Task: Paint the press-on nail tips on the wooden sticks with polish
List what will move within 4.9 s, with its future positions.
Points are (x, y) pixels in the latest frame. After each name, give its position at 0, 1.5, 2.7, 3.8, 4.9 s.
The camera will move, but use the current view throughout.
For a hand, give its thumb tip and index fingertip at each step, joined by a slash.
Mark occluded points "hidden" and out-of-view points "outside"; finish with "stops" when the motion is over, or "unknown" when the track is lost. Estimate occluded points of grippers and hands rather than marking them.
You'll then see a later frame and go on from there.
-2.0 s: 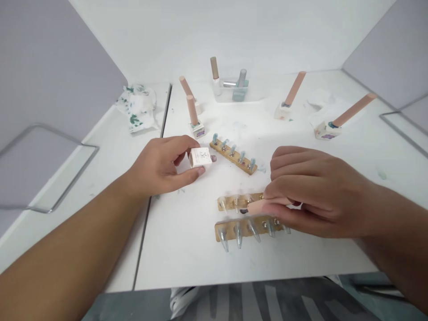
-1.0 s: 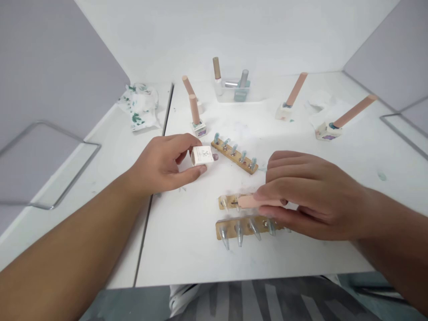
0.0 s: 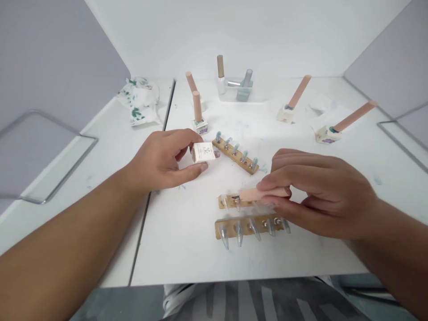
white square nail polish bottle: (205, 152) (194, 151) (202, 162) (213, 181) (209, 174)
polish brush with long peach cap: (263, 193) (286, 160) (292, 160) (267, 173) (265, 168)
left hand: (203, 166)/(198, 152) (196, 167)/(199, 153) (203, 181)/(211, 159) (215, 194)/(222, 173) (209, 186)/(220, 165)
right hand: (264, 195)/(269, 199) (290, 169)/(296, 149) (295, 168)/(298, 159) (271, 180)/(267, 173) (269, 170)/(263, 168)

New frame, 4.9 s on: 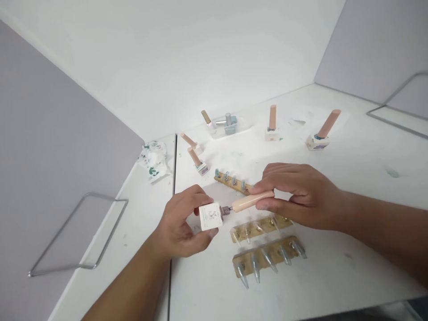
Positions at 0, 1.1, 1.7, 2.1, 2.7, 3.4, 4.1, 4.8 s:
white square nail polish bottle: (211, 216) (200, 200) (200, 201) (200, 202) (201, 202) stops
polish brush with long peach cap: (254, 200) (252, 219) (252, 217) (250, 221) (249, 226) (250, 231) (255, 241) (255, 214)
left hand: (215, 226)/(217, 207) (204, 213)/(204, 200) (205, 214)/(205, 203) stops
right hand: (257, 202)/(254, 199) (255, 222)/(254, 224) (259, 218)/(252, 223) (258, 222)/(250, 226) (260, 226)/(250, 231) (263, 232)/(251, 237) (270, 241)/(262, 249) (268, 217)/(256, 223)

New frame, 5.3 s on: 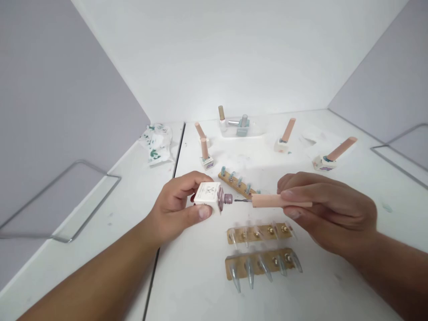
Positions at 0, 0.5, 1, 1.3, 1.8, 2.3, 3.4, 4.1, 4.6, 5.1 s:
white square nail polish bottle: (210, 195) (213, 197) (217, 201) (220, 204) (218, 206) (220, 208) (208, 195) (210, 195) (211, 196) (212, 199)
polish brush with long peach cap: (279, 201) (279, 202) (271, 207) (261, 209) (265, 209) (261, 210) (257, 219) (252, 228) (252, 228) (254, 233)
left hand: (211, 214)/(216, 197) (214, 212)/(219, 198) (219, 218)/(223, 203) (222, 221)/(225, 209) (223, 223)/(220, 212) (224, 224)/(222, 212) (213, 208)/(208, 199) (213, 208)/(210, 199) (215, 212)/(211, 201) (216, 216)/(214, 203)
right hand: (287, 210)/(283, 200) (286, 210)/(282, 200) (283, 216)/(274, 210) (273, 216)/(262, 216) (274, 214)/(267, 215) (270, 214)/(266, 214) (264, 220)/(260, 220) (263, 230)/(254, 231) (268, 228)/(252, 232) (272, 233)/(255, 238)

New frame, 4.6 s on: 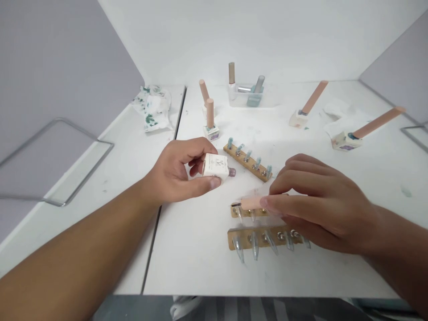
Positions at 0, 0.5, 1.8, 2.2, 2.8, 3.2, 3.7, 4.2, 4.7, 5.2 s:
polish brush with long peach cap: (263, 202) (264, 208) (274, 218) (267, 208) (271, 201) (268, 227) (270, 208) (272, 227) (268, 224) (269, 231)
right hand: (281, 203)/(263, 207) (286, 209)/(268, 213) (293, 216)/(276, 224) (286, 212)/(274, 215) (287, 204)/(279, 208) (284, 234)/(282, 238) (286, 213)/(277, 216) (286, 233)/(284, 238) (282, 226)/(279, 233) (284, 240)/(282, 243)

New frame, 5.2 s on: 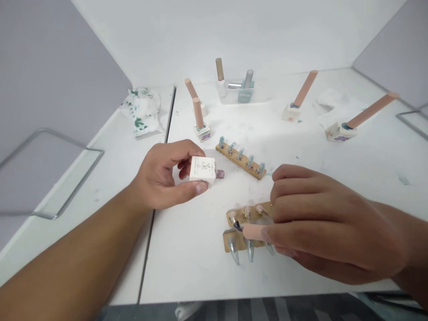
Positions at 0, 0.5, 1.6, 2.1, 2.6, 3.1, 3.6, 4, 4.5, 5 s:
white square nail polish bottle: (204, 169) (204, 169) (203, 169) (203, 169) (203, 169) (203, 169) (203, 169) (203, 169) (203, 169) (196, 161)
polish brush with long peach cap: (261, 233) (262, 237) (261, 214) (268, 219) (267, 208) (261, 193) (260, 197) (261, 198) (265, 186) (278, 162)
left hand: (207, 186)/(206, 175) (208, 186)/(206, 173) (209, 187)/(205, 173) (208, 186)/(206, 173) (207, 187)/(204, 172) (208, 187)/(205, 173) (207, 186)/(205, 173) (208, 186)/(206, 173) (208, 185)/(206, 172) (199, 181)/(202, 162)
right hand: (276, 241)/(275, 244) (279, 246)/(272, 248) (274, 219)/(265, 221) (278, 220)/(271, 224) (274, 212)/(271, 214) (265, 194)/(268, 202) (264, 199)/(265, 203) (268, 203)/(268, 205) (272, 185)/(269, 191) (284, 163)/(276, 155)

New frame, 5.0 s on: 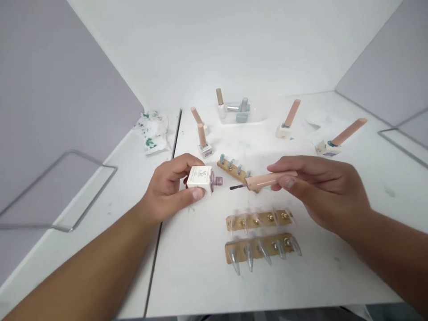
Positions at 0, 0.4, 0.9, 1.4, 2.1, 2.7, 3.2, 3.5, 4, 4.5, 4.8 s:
white square nail polish bottle: (201, 178) (202, 181) (203, 181) (217, 189) (215, 190) (208, 183) (208, 182) (207, 182) (204, 179) (210, 179) (212, 181)
polish brush with long peach cap: (270, 179) (268, 176) (263, 179) (256, 191) (257, 192) (259, 214) (260, 213) (259, 200) (259, 196) (277, 169) (275, 175)
left hand: (204, 195)/(206, 179) (204, 197)/(207, 181) (207, 196)/(209, 182) (219, 206)/(220, 194) (216, 203)/(215, 194) (211, 196)/(209, 186) (211, 194)/(207, 187) (209, 193)/(207, 184) (203, 190)/(206, 178) (209, 187)/(215, 178) (213, 191)/(215, 180)
right hand: (274, 180)/(268, 173) (274, 177)/(265, 171) (270, 181)/(259, 175) (265, 194)/(255, 191) (266, 196)/(259, 193) (265, 214)/(262, 220) (266, 209)/(261, 214) (264, 199)/(262, 204) (263, 196)/(260, 200) (285, 170)/(274, 166) (283, 175)/(272, 172)

